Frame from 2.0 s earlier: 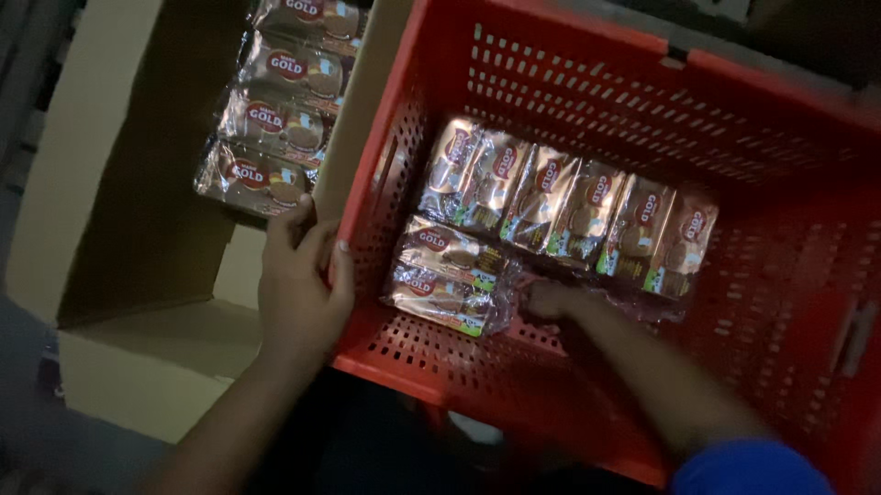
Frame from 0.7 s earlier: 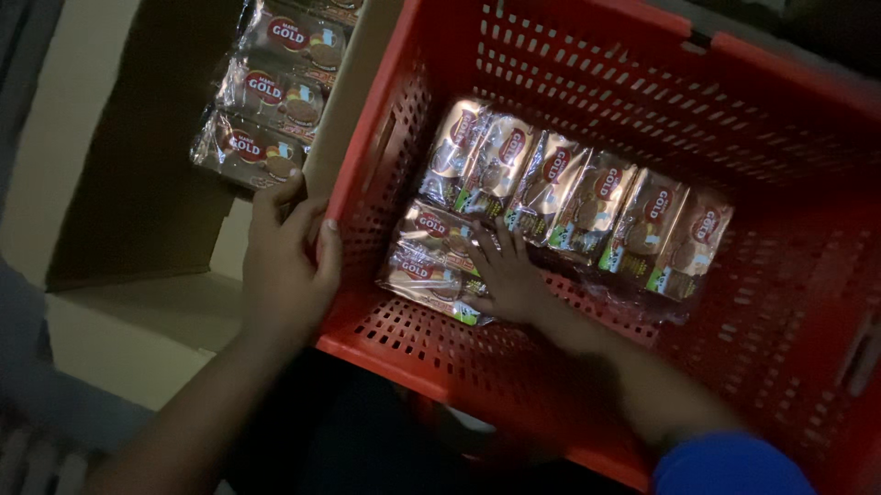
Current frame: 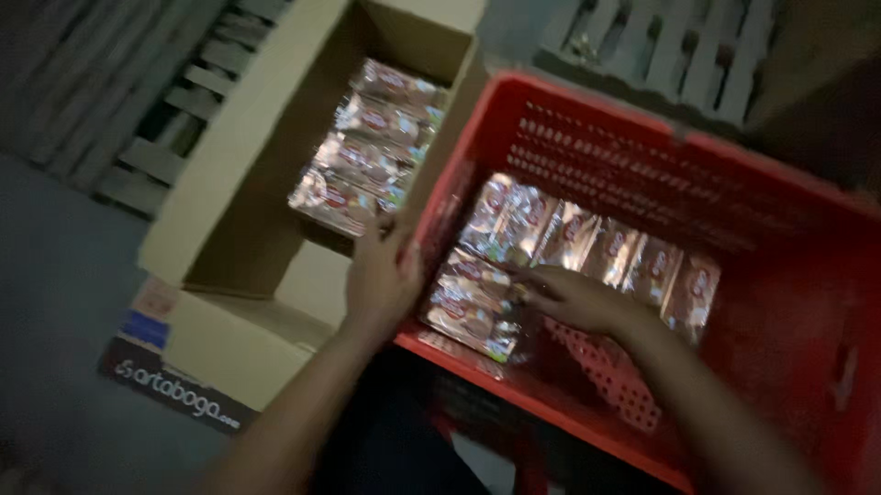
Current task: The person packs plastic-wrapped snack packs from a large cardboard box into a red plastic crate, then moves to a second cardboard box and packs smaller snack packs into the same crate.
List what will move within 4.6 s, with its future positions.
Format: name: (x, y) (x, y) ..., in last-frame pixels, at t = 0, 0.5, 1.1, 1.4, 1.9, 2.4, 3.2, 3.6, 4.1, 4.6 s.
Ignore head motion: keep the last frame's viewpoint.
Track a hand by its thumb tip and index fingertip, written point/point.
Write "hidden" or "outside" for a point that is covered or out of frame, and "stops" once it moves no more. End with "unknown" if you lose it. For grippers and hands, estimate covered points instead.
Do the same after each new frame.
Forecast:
copper Gold biscuit twin pack: (344, 186) (344, 186) (358, 190) (357, 193) (346, 203) (325, 190) (564, 278) (660, 335) (606, 354) (606, 360)
left hand: (415, 247)/(411, 233) (324, 169)/(322, 174) (351, 222)/(334, 222) (340, 234)/(332, 233) (348, 217)/(330, 232) (300, 186)/(319, 205) (503, 305)/(499, 296) (604, 372)/(574, 370) (556, 301)/(545, 293) (569, 315)/(568, 305)
right hand: (521, 301)/(511, 281) (424, 181)/(414, 175) (388, 192)/(415, 170) (388, 194)/(406, 169) (362, 194)/(383, 184) (359, 152)/(364, 152) (670, 251)/(656, 254) (732, 315)/(725, 308) (636, 321)/(631, 321) (637, 317)/(626, 317)

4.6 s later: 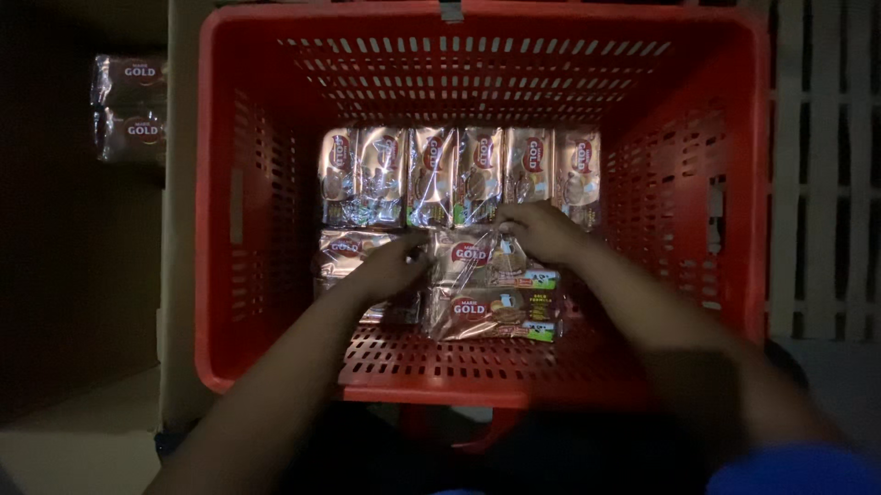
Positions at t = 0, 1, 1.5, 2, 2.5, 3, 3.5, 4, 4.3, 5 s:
copper Gold biscuit twin pack: (491, 285) (490, 278) (497, 277) (500, 276) (481, 279) (481, 277) (484, 279) (490, 274) (488, 266) (488, 266)
left hand: (428, 261)/(434, 245) (271, 319)/(270, 287) (283, 318)/(274, 297) (282, 316)/(276, 295) (287, 314)/(279, 293) (282, 320)/(273, 296) (287, 319)/(278, 292) (286, 312)/(280, 292) (271, 305)/(269, 287) (76, 168)/(93, 162)
right hand: (506, 228)/(497, 231) (489, 312)/(461, 263) (496, 315)/(463, 273) (520, 248)/(540, 255) (480, 260)/(506, 261) (516, 265)/(537, 263) (469, 319)/(443, 278) (461, 308)/(424, 262) (444, 250)/(441, 235) (61, 69)/(59, 47)

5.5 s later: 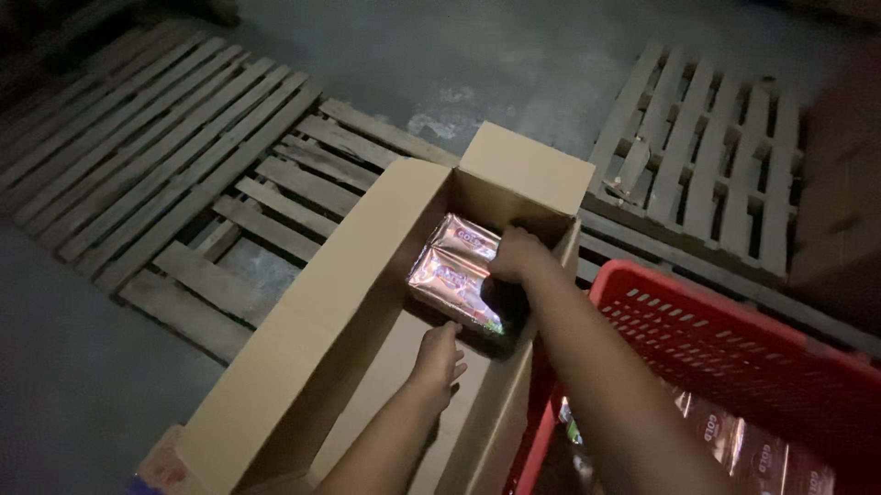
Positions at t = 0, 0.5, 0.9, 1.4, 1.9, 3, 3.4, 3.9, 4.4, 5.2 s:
copper Gold biscuit twin pack: (465, 275) (453, 303) (457, 310) (526, 344) outside (644, 471) (607, 420) (621, 393) (623, 397) (628, 399)
left hand: (463, 323)/(451, 330) (451, 316)/(422, 331) (448, 308)/(441, 323) (452, 410)/(445, 364) outside/(670, 482) outside (534, 478)/(546, 455) (534, 463)/(527, 436) (537, 469)/(530, 441) (538, 467)/(530, 434)
right hand: (480, 264)/(506, 242) (474, 288)/(489, 268) (483, 279)/(487, 279) (633, 327)/(621, 313) outside outside outside/(597, 440) (602, 473)/(604, 403) (594, 432)/(619, 382) (580, 486)/(565, 475)

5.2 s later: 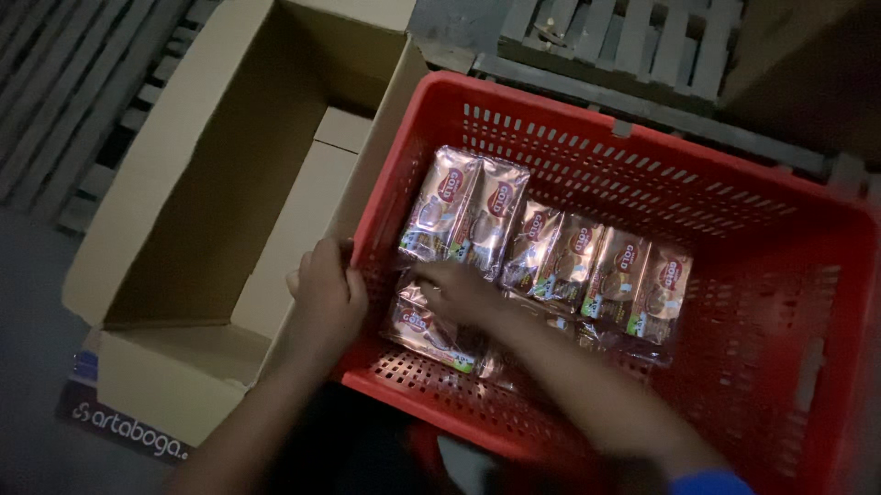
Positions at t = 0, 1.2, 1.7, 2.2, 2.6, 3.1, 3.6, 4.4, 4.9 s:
copper Gold biscuit twin pack: (465, 212) (469, 206) (470, 211) (465, 209) (429, 221) stops
large brown cardboard box with blue tape: (255, 199) (255, 199) (255, 199) (255, 199) (255, 199) (276, 206) (286, 187) (293, 193) (298, 173)
left hand: (348, 265)/(349, 243) (344, 265)/(350, 243) (348, 265)/(354, 251) (347, 264)/(353, 247) (339, 261)/(345, 246) (213, 452)/(221, 448) (177, 457)/(177, 440) (160, 315)/(170, 300) unknown
right hand: (425, 289)/(413, 283) (424, 299)/(418, 272) (515, 212)/(538, 217) (503, 203)/(517, 201) (447, 287)/(435, 267) (405, 370)/(400, 358) (397, 378)/(397, 370) (415, 360)/(412, 354) (376, 55)/(388, 34)

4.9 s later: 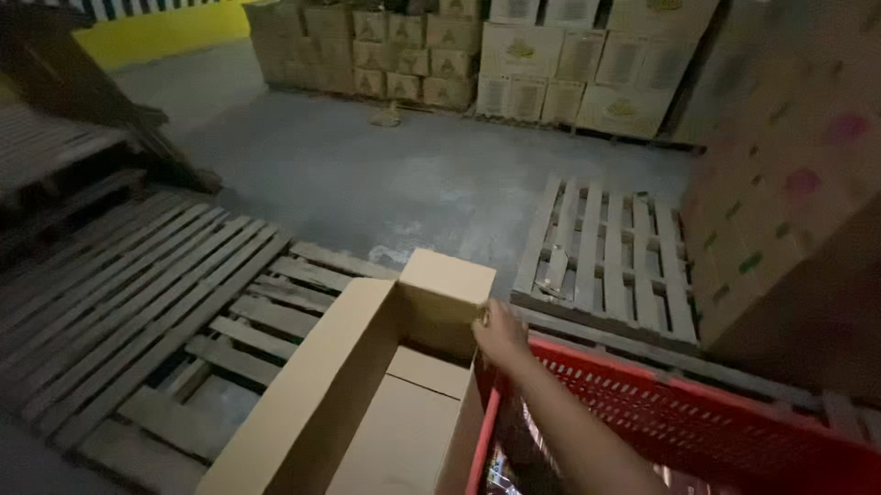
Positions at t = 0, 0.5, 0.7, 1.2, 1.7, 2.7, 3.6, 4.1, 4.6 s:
large brown cardboard box with blue tape: (379, 399) (373, 408) (361, 422) (362, 428) (351, 425) (360, 438) (383, 428) (393, 420) (393, 424)
right hand: (480, 321)/(484, 307) (471, 314)/(495, 280) (470, 330)/(467, 300) (459, 330)/(461, 307) (460, 421)/(472, 403) outside/(424, 483) outside outside outside

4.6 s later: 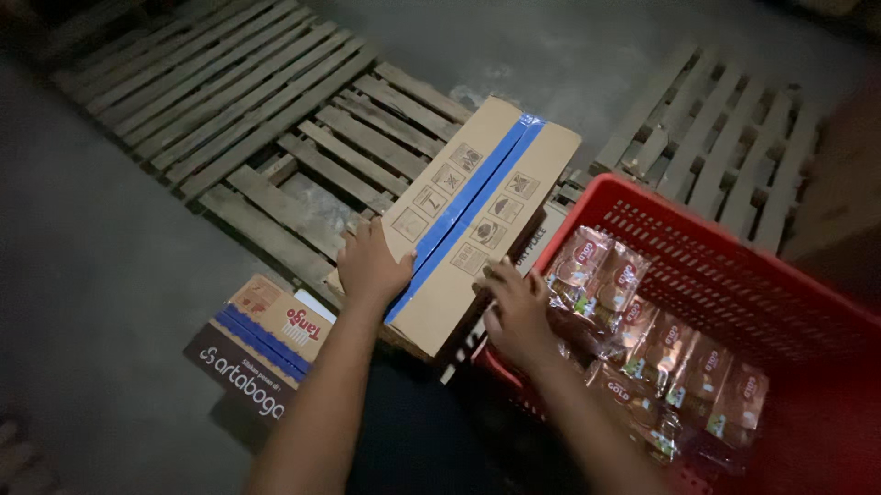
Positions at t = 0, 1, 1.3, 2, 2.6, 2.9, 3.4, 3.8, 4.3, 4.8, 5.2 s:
large brown cardboard box with blue tape: (465, 223) (464, 184) (409, 130) (381, 203) (381, 214) stops
small Tango artaboga carton: (264, 351) (264, 351) (264, 351) (264, 351) (264, 351) (264, 351) (246, 354) (254, 358) (216, 343) (371, 228) (447, 251)
left hand: (413, 253)/(376, 220) (388, 207)/(371, 190) (332, 135)/(311, 112) (335, 210)/(322, 202) (345, 245)/(328, 223) (331, 247)/(319, 230) (232, 368)/(194, 374) (248, 370)/(217, 374) (215, 364)/(161, 353) (361, 233)/(332, 176) (450, 241)/(434, 204)
right hand: (492, 310)/(477, 277) (443, 241)/(482, 223) (391, 185)/(422, 174) (380, 247)/(394, 246) (357, 244)/(372, 251) (360, 251)/(366, 252) (270, 330)/(288, 316) (284, 334)/(304, 318) (270, 338)/(279, 312) (401, 276)/(439, 248) (426, 287)/(462, 290)

